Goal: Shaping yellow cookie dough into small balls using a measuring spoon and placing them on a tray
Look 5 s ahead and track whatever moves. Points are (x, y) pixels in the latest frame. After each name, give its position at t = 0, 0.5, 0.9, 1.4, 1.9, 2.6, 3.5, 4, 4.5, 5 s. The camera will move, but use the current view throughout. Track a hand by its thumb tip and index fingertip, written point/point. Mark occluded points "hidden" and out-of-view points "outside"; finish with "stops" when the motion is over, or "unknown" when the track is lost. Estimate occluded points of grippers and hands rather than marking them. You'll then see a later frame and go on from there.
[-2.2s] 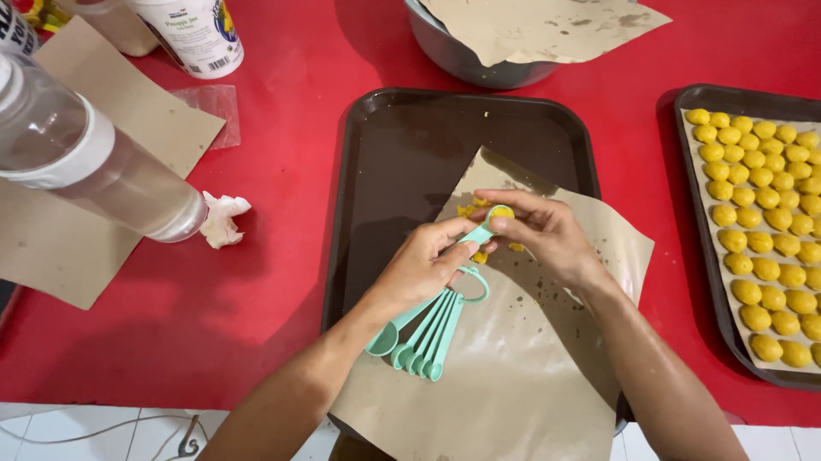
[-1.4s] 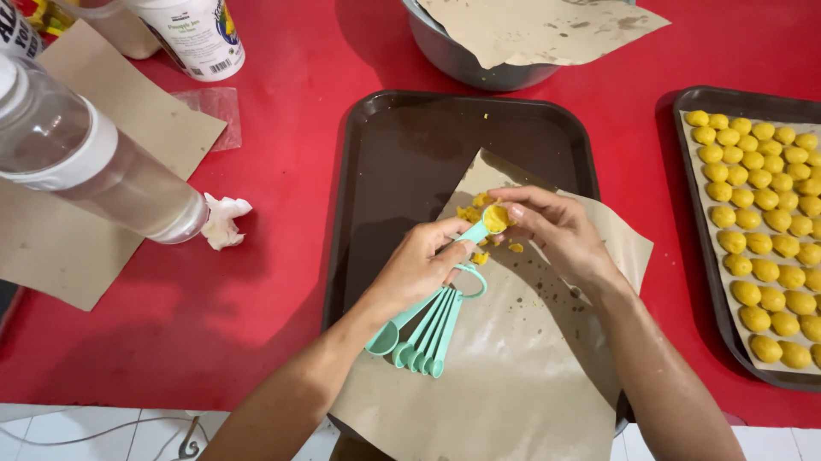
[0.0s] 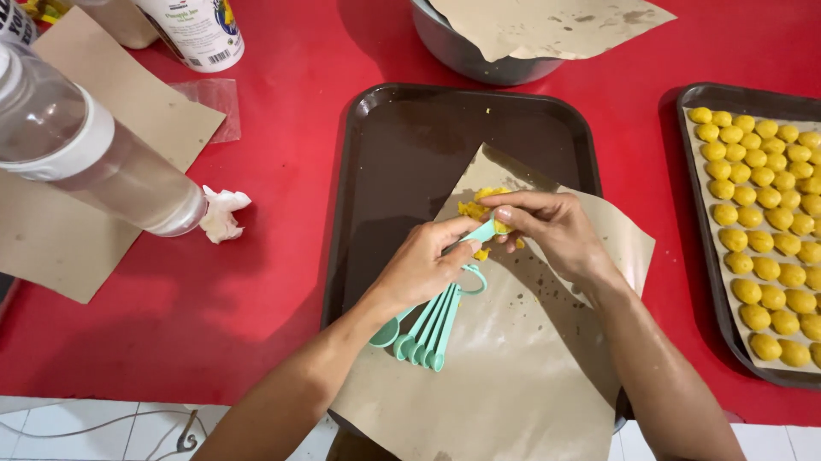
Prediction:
mint green measuring spoon set: (439, 298) (444, 303) (447, 301) (446, 297) (446, 297) (446, 299) (447, 298) (447, 300) (446, 299) (457, 295)
small yellow dough ball: (502, 224) (507, 220) (503, 212) (498, 202) (504, 211) (506, 221) (505, 214) (512, 221) (511, 215) (518, 225)
left hand: (480, 244)/(494, 239) (480, 242)/(496, 241) (481, 232)/(495, 227) (477, 229)/(491, 223) (482, 243)/(501, 230) (482, 245)/(501, 236) (479, 243)/(497, 236) (484, 243)/(502, 236) (482, 247)/(499, 239) (487, 260)/(507, 246)
right hand: (498, 213)/(488, 200) (505, 226)/(487, 201) (524, 210)/(494, 182) (542, 203)/(495, 180) (498, 225)/(484, 189) (508, 202)/(482, 197) (497, 226)/(482, 194) (522, 198)/(485, 204) (500, 236)/(496, 197) (501, 240)/(493, 213)

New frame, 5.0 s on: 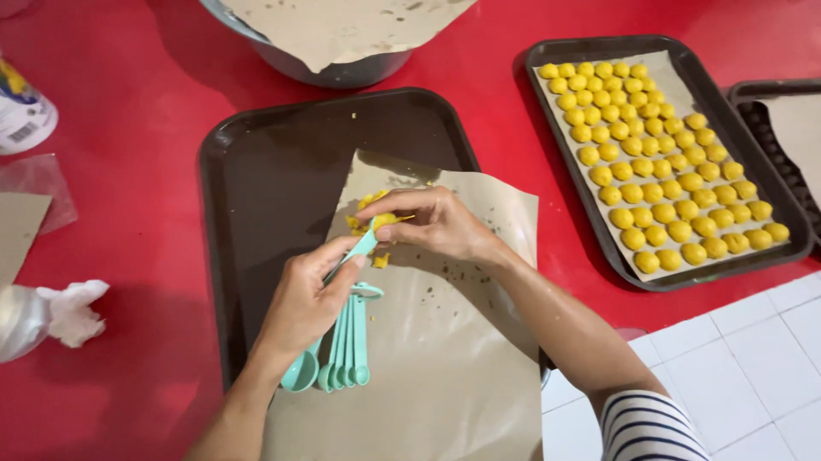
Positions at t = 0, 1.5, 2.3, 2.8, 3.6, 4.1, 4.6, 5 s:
mint green measuring spoon set: (346, 309) (338, 280) (340, 287) (345, 299) (346, 300) (348, 301) (351, 306) (347, 310)
small yellow dough ball: (385, 222) (678, 100) hidden hidden hidden hidden hidden hidden
small yellow dough ball: hidden hidden hidden hidden hidden hidden (423, 235) (388, 231)
left hand: (367, 264)/(382, 244) (326, 256)/(333, 245) (344, 237)/(358, 227) (354, 246)/(365, 235) (352, 243)/(364, 234) (357, 245)/(369, 236) (364, 253)/(375, 241) (366, 261)/(378, 251)
right hand: (372, 241)/(356, 217) (699, 92)/(680, 81) (588, 94)/(583, 64) (404, 236)/(404, 204) (427, 234)/(413, 211) (415, 242)/(409, 229) (432, 239)/(421, 230) (395, 238)/(381, 221)

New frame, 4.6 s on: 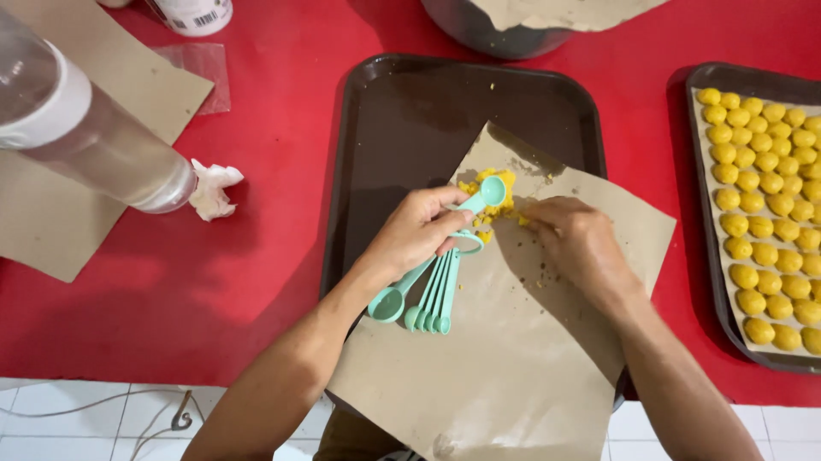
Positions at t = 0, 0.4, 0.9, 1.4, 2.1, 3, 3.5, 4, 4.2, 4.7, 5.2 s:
small yellow dough ball: (523, 218) (506, 200) (494, 191) (489, 190) (486, 182) (488, 181) (499, 188) (499, 184) (500, 190) (501, 194) (500, 200)
right hand: (531, 225)/(523, 212) (510, 209)/(502, 188) (487, 203)/(491, 180) (482, 188)/(487, 177) (500, 190)/(485, 185) (504, 185)/(507, 172) (510, 179)/(498, 168) (483, 184)/(475, 165) (508, 168)/(473, 164) (504, 179)/(481, 169) (501, 185)/(500, 176)

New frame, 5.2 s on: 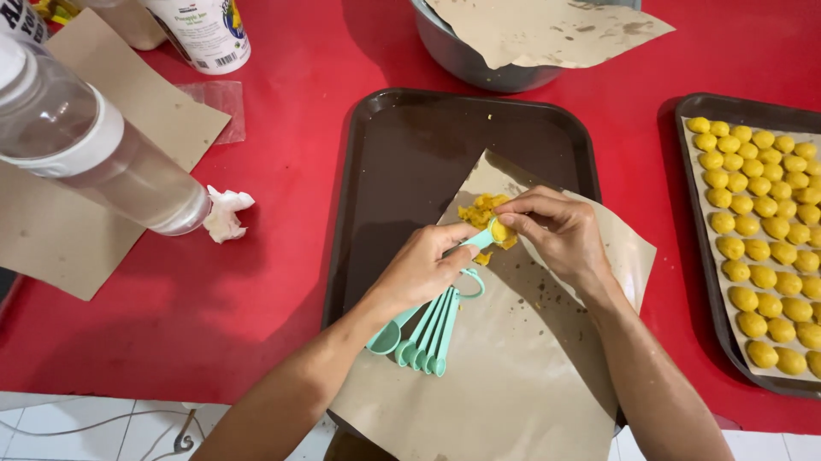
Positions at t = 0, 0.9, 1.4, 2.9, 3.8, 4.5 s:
small yellow dough ball: (502, 232) (503, 218) (515, 234) (482, 208) (496, 203) (513, 227)
left hand: (477, 250)/(492, 245) (475, 247)/(493, 240) (481, 255)/(496, 251) (470, 227)/(481, 220) (471, 231)/(485, 223) (482, 248)/(497, 242)
right hand: (502, 218)/(501, 209) (488, 230)/(479, 200) (492, 263)/(497, 229) (523, 231)/(482, 187) (528, 224)/(522, 168) (503, 252)/(495, 216)

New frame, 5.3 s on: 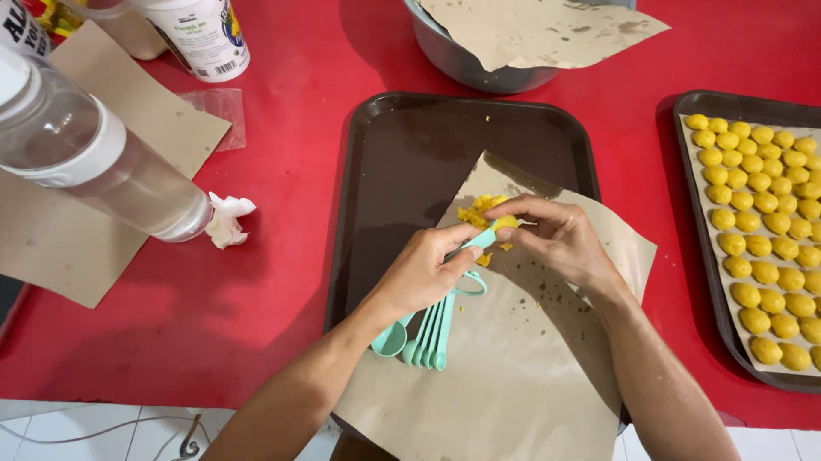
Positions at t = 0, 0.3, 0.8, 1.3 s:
mint green measuring spoon set: (436, 297) (437, 297) (436, 292) (432, 275)
small yellow dough ball: (505, 224) (559, 201) (651, 161) outside
left hand: (476, 256)/(493, 249) (476, 252)/(485, 249) (453, 249)/(462, 245) (431, 248)/(443, 247)
right hand: (498, 234)/(491, 211) (499, 224)/(487, 214) (642, 166)/(635, 154) outside

